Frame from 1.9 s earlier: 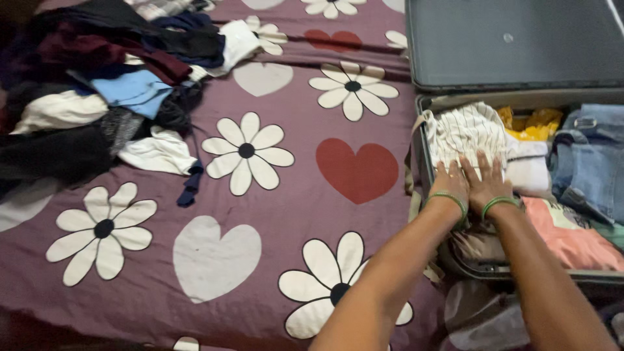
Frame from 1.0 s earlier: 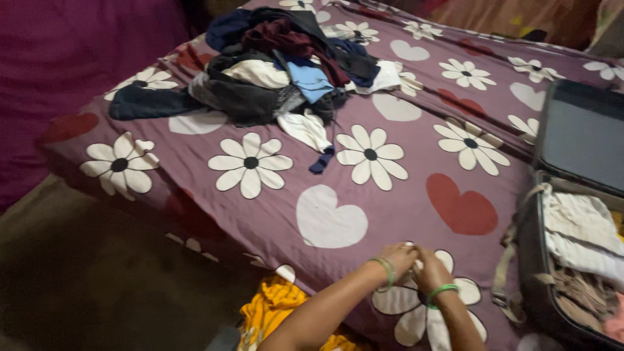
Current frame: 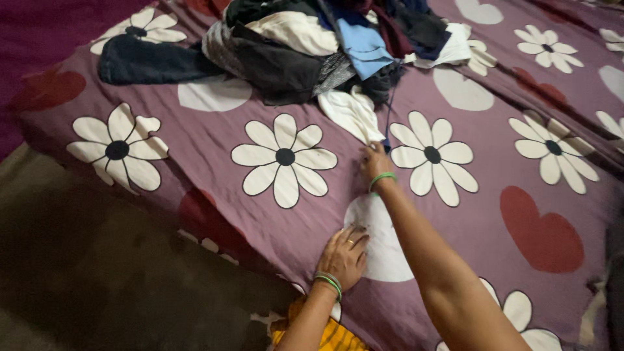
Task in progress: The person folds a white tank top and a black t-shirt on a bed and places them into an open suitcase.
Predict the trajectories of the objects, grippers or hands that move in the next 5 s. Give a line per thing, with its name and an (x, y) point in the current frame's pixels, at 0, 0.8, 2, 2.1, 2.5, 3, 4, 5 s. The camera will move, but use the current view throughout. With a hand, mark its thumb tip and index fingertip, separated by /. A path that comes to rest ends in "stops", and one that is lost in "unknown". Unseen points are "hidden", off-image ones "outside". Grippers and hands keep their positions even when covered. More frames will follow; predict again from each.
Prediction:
white tank top: (351, 115) (331, 160) (475, 337) (477, 333) (466, 320) (491, 341) outside outside
left hand: (365, 254)/(366, 236) (363, 254)/(361, 240) (397, 291)/(406, 278) (416, 285)/(422, 274) (421, 298)/(428, 279) (398, 333)/(405, 334) outside/(476, 335) outside
right hand: (364, 160)/(362, 149) (355, 220)/(356, 220) outside (543, 321)/(541, 313) (488, 292)/(498, 284) (581, 346)/(592, 348) outside outside

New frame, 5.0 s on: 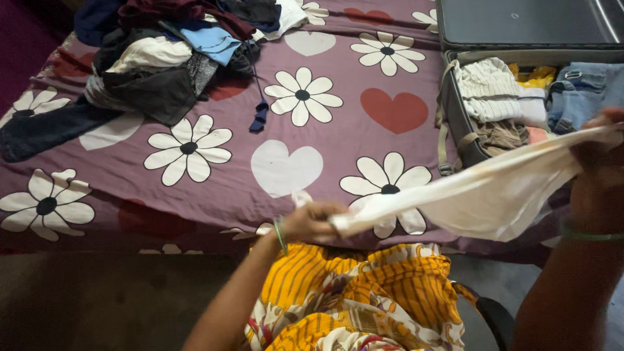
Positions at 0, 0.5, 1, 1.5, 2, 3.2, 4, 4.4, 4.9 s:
white tank top: (487, 190) (393, 216) (350, 141) (333, 154) (334, 158) (336, 173) (334, 172) (339, 170) (343, 169)
left hand: (339, 231)/(347, 215) (279, 206)/(279, 200) (286, 110)/(281, 86) (300, 198)/(301, 185) (248, 169)/(241, 162) (285, 184)/(286, 172) (296, 179)/(293, 163) (294, 181)/(291, 166) (303, 212)/(288, 206)
right hand: (564, 146)/(583, 142) (520, 187)/(526, 183) (426, 90)/(438, 72) (384, 191)/(386, 180) (407, 202)/(403, 190) (355, 173)/(348, 165) (345, 141)/(344, 127) (419, 174)/(421, 166) (415, 212)/(426, 205)

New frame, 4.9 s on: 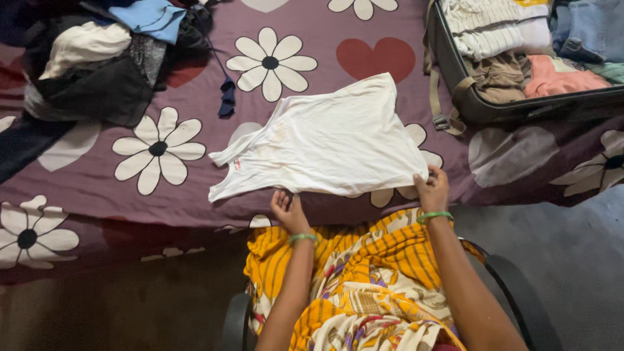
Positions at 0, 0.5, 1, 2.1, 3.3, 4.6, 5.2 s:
left hand: (293, 195)/(277, 191) (314, 190)/(311, 191) (308, 209)/(302, 208) (298, 206)/(296, 206) (282, 173)/(277, 162) (303, 176)/(296, 160) (311, 180)/(305, 158)
right hand: (414, 177)/(426, 167) (422, 165)/(427, 161) (419, 184)/(422, 180) (435, 181)/(441, 176) (415, 134)/(416, 125) (375, 160)/(381, 138) (388, 148)/(395, 129)

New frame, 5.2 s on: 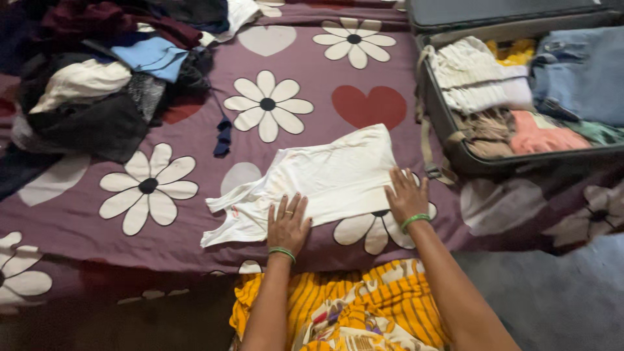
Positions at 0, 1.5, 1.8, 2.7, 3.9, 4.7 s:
white tank top: (317, 185) (319, 185) (318, 186) (312, 198) (313, 200) (322, 201)
left hand: (310, 219)/(304, 197) (326, 212)/(321, 192) (325, 213)/(320, 192) (324, 216)/(317, 197) (287, 195)/(283, 198) (316, 196)/(306, 178)
right hand: (386, 188)/(392, 169) (384, 123)/(378, 119) (383, 121)/(381, 120) (410, 190)/(407, 187) (388, 189)/(386, 184) (340, 190)/(341, 172)

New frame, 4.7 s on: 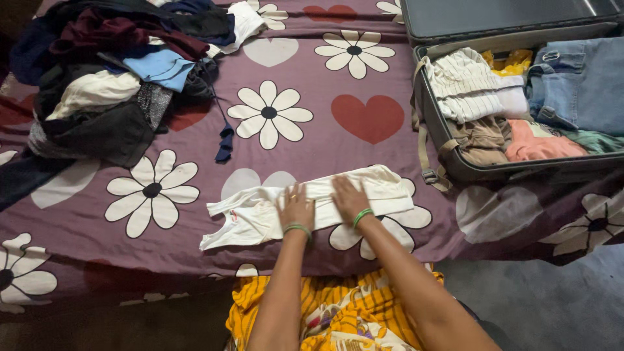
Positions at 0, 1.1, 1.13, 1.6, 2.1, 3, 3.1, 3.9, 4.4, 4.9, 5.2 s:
white tank top: (317, 205) (312, 203) (312, 203) (312, 201) (307, 200) (301, 201) (301, 200) (308, 199) (307, 209) (309, 204) (309, 203)
left hand: (311, 199)/(301, 183) (287, 203)/(274, 190) (287, 203)/(274, 190) (285, 203)/(274, 189) (283, 202)/(271, 187) (235, 211)/(224, 195) (229, 213)/(219, 197) (212, 245)/(204, 237) (288, 238)/(275, 217) (311, 243)/(300, 216) (312, 243)/(300, 216)
right hand: (335, 194)/(336, 176) (376, 165)/(378, 162) (377, 165)/(379, 162) (396, 153)/(400, 153) (358, 192)/(363, 172) (373, 189)/(375, 173) (372, 189)/(375, 173) (376, 188)/(378, 173) (382, 195)/(386, 175) (413, 188)/(415, 181) (399, 184)/(412, 179)

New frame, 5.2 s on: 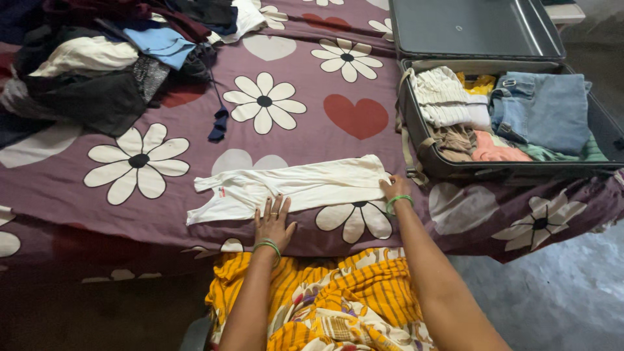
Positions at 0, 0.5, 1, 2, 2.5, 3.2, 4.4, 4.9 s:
white tank top: (294, 188) (291, 188) (272, 188) (268, 189) (267, 190) (267, 189) (277, 194) (287, 188)
right hand: (379, 180)/(390, 177) (372, 171)/(379, 169) (311, 183)/(316, 178) (293, 195)/(296, 178) (319, 178)/(319, 163) (317, 177)/(321, 160) (339, 182)/(346, 179) (350, 181)/(357, 179)

